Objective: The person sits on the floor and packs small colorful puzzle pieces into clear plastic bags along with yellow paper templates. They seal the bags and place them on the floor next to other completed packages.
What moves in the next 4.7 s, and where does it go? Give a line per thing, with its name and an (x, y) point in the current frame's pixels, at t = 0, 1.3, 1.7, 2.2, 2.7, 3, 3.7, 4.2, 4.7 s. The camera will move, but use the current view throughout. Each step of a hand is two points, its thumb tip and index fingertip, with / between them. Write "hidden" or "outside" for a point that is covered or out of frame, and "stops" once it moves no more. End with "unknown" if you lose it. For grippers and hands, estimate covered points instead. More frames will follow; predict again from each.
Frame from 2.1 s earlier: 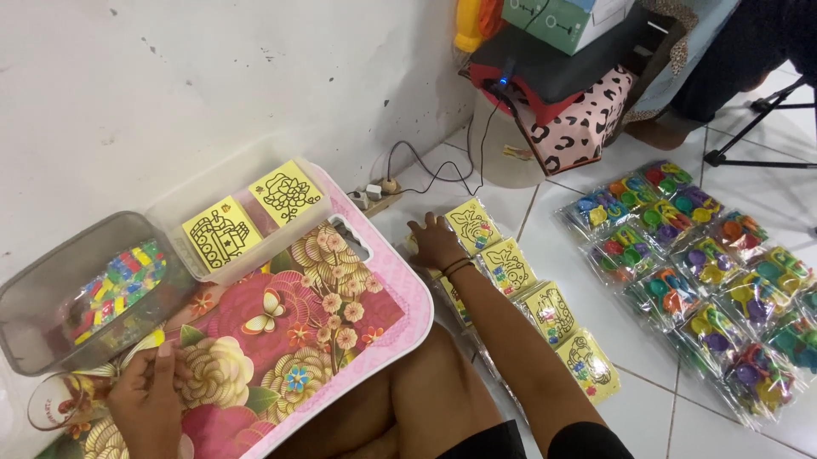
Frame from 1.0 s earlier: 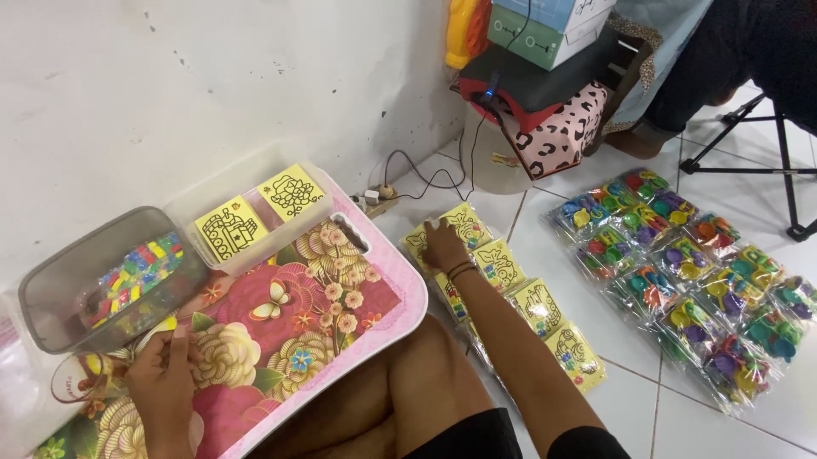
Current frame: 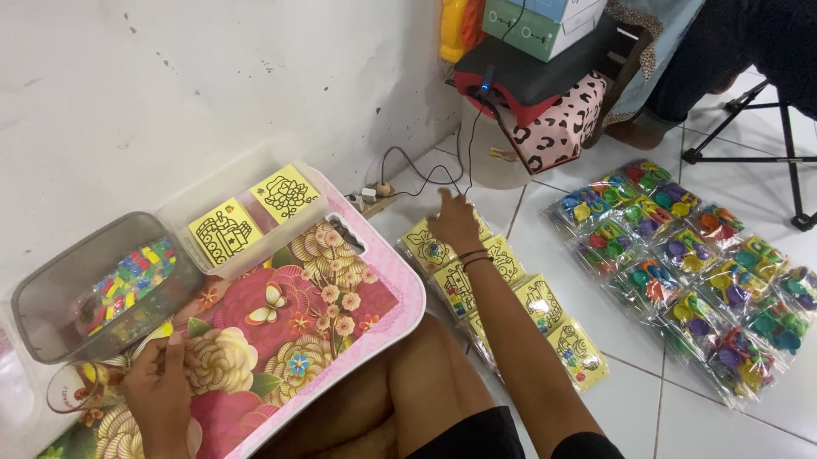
clear plastic bag: hidden hidden hidden (28, 373) (33, 372) outside (193, 325) (245, 323) (236, 350)
left hand: (176, 337)/(190, 346) (166, 332)/(199, 344) (19, 368)/(52, 377) (44, 377)/(50, 378) (59, 378)/(41, 379) outside (174, 380)/(162, 371) (198, 382)/(166, 345) (213, 373)/(211, 356)
right hand: (432, 219)/(441, 191) (232, 308)/(251, 303) (224, 311)/(252, 308) (228, 311)/(254, 309) (222, 313)/(249, 316) (224, 309)/(248, 313) (247, 268)/(256, 294) (257, 300)/(255, 298) (254, 317)/(249, 312)

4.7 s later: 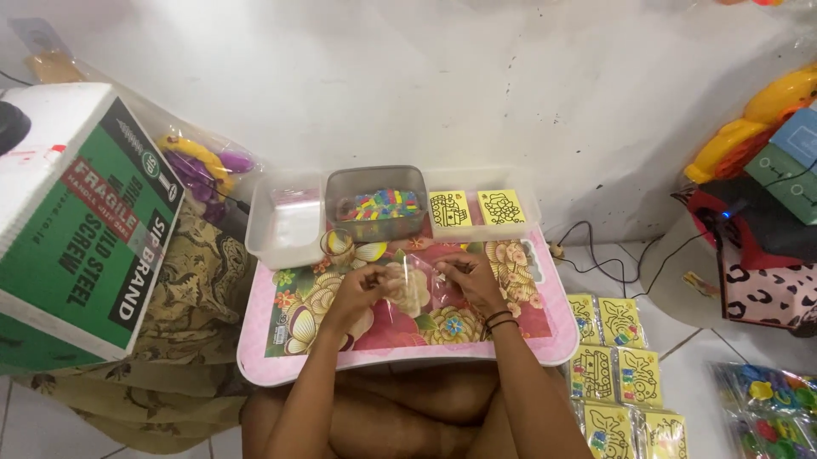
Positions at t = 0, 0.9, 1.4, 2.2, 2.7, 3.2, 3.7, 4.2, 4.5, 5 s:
clear plastic bag: (416, 279) (412, 278) (410, 275) (410, 273) (409, 273) (407, 273) (411, 272) (411, 271) (406, 267) (405, 247)
left hand: (397, 284)/(397, 274) (380, 274)/(379, 278) (381, 271)/(379, 279) (382, 271)/(380, 280) (381, 270)/(378, 281) (377, 270)/(374, 282) (380, 268)/(378, 279) (385, 269)/(383, 281) (378, 265)/(378, 267) (386, 261)/(392, 259)
right hand: (439, 266)/(436, 261) (442, 253)/(448, 266) (449, 242)/(445, 273) (449, 245)/(447, 274) (448, 245)/(443, 271) (448, 243)/(438, 259) (457, 238)/(444, 256) (445, 256)/(446, 261) (433, 258)/(433, 263) (431, 244)/(444, 257)

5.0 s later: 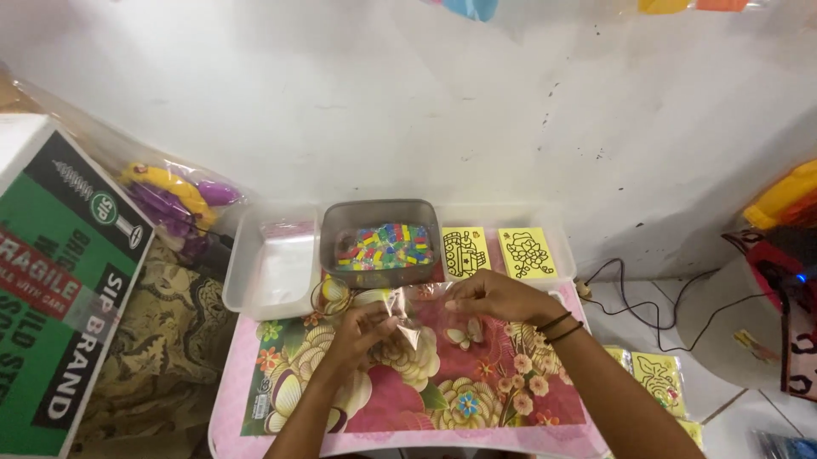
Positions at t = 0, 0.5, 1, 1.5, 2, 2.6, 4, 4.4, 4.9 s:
yellow template card with grape drawing: (526, 252) (526, 252) (526, 252) (519, 246) (519, 234) (487, 256) (506, 243) (490, 246) (482, 253)
clear plastic bag: (419, 310) (426, 309) (434, 314) (443, 300) (436, 294) (418, 285) stops
left hand: (395, 325)/(403, 320) (398, 316)/(402, 332) (404, 313)/(408, 310) (417, 313)/(418, 310) (407, 307)/(410, 303) (402, 300)/(406, 300) (401, 296)/(405, 296) stops
right hand: (451, 310)/(466, 324) (457, 294)/(469, 305) (513, 258)/(526, 257) (518, 255)/(515, 254) (537, 236)/(525, 226) (497, 282)/(521, 253) (533, 259)/(553, 242) (524, 264)/(538, 252) (514, 269)/(533, 255)

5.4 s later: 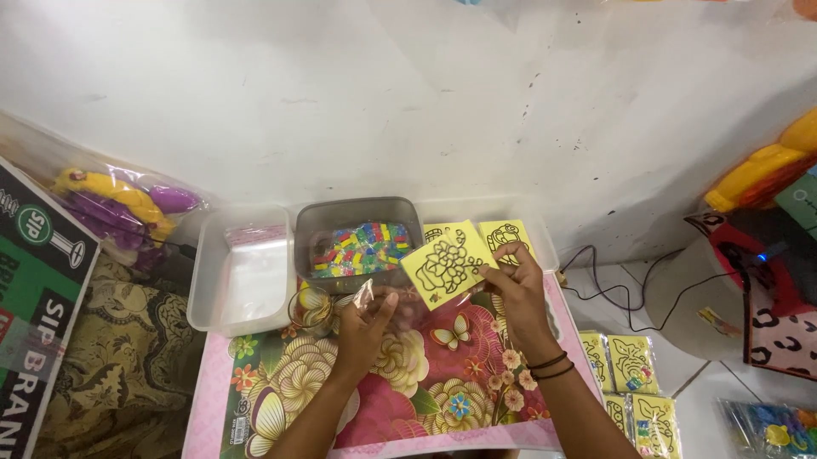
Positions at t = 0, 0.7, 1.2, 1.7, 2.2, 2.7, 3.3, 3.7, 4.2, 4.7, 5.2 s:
yellow template card with grape drawing: (449, 264) (431, 271) (418, 289) (409, 304) (416, 309) (417, 304) (411, 306) (409, 299) (410, 296) (419, 291) (428, 286)
clear plastic bag: (406, 287) (406, 286) (413, 292) (418, 298) (423, 304) (424, 300) (419, 302) (420, 294) (420, 288) (427, 286) (432, 284)
left hand: (393, 301)/(397, 293) (405, 305)/(400, 290) (408, 303)/(403, 295) (407, 312)/(404, 305) (412, 321)/(411, 309) (412, 316)/(411, 308) (411, 311)/(411, 309) (408, 307)/(408, 303) (409, 302)/(406, 305) (404, 299)/(403, 308) (410, 306)/(408, 310)
right hand: (485, 271)/(495, 258) (480, 264)/(474, 251) (461, 278)/(453, 266) (454, 289)/(443, 272) (449, 297)/(453, 297) (445, 293)/(452, 293) (437, 294)/(437, 293) (459, 269)/(461, 286) (458, 246)/(460, 215) (387, 311)/(337, 300) (350, 301)/(333, 299)

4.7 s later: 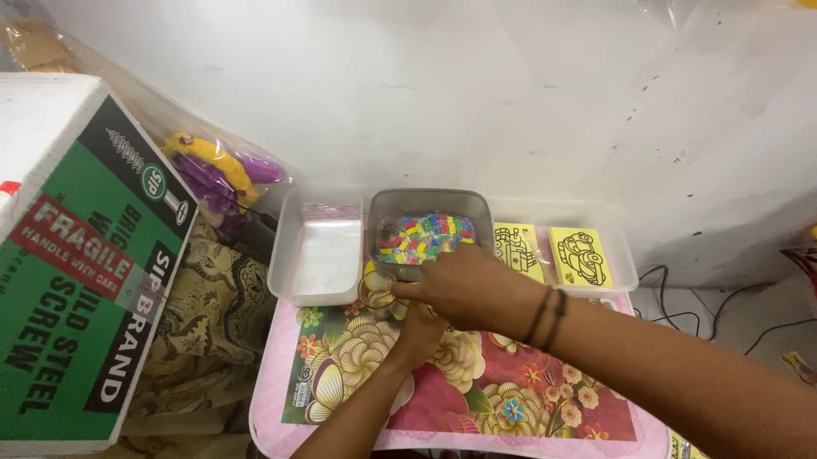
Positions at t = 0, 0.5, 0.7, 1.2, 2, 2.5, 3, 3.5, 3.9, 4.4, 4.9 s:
yellow template card with grape drawing: (478, 291) (486, 288) (488, 285) (489, 277) (488, 273) (490, 275) (442, 297) (453, 281) stops
clear plastic bag: (487, 287) (491, 286) (493, 284) (493, 275) (493, 272) (493, 274) (479, 274) (462, 275) stops
left hand: (465, 297)/(462, 306) (466, 305)/(462, 308) (464, 313)/(460, 313) (453, 316)/(452, 297) (451, 313)/(450, 299) (453, 311)/(451, 300) (455, 306)/(452, 297) (454, 298)/(453, 298) (452, 290)/(452, 290) stops
right hand: (449, 306)/(401, 289) (408, 291)/(391, 288) (403, 291)/(388, 289) (404, 293)/(388, 294) (398, 301)/(389, 297) (396, 299)/(389, 296) (436, 306)/(430, 303) (466, 323)/(464, 324) (469, 329)/(459, 326) (472, 326)/(466, 326) (480, 333)/(468, 336)

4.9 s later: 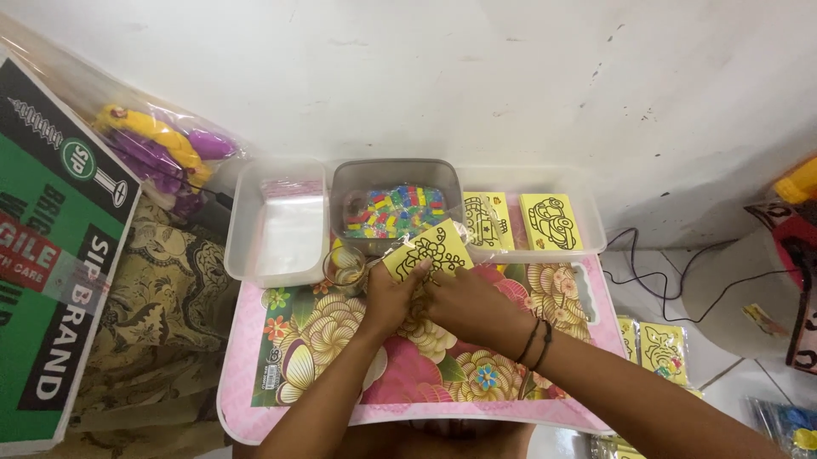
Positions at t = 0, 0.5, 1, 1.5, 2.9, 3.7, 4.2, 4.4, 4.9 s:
yellow template card with grape drawing: (429, 255) (427, 257) (427, 256) (423, 258) (439, 279) (443, 283) stops
clear plastic bag: (438, 249) (438, 250) (437, 250) (434, 252) (456, 269) stops
right hand: (455, 304)/(444, 308) (445, 314)/(438, 317) (441, 312)/(435, 312) (470, 267)/(455, 268) (456, 276)/(450, 267) (459, 257)/(454, 235) (466, 254)/(461, 243) (458, 261)/(452, 234) (463, 266)/(452, 240)

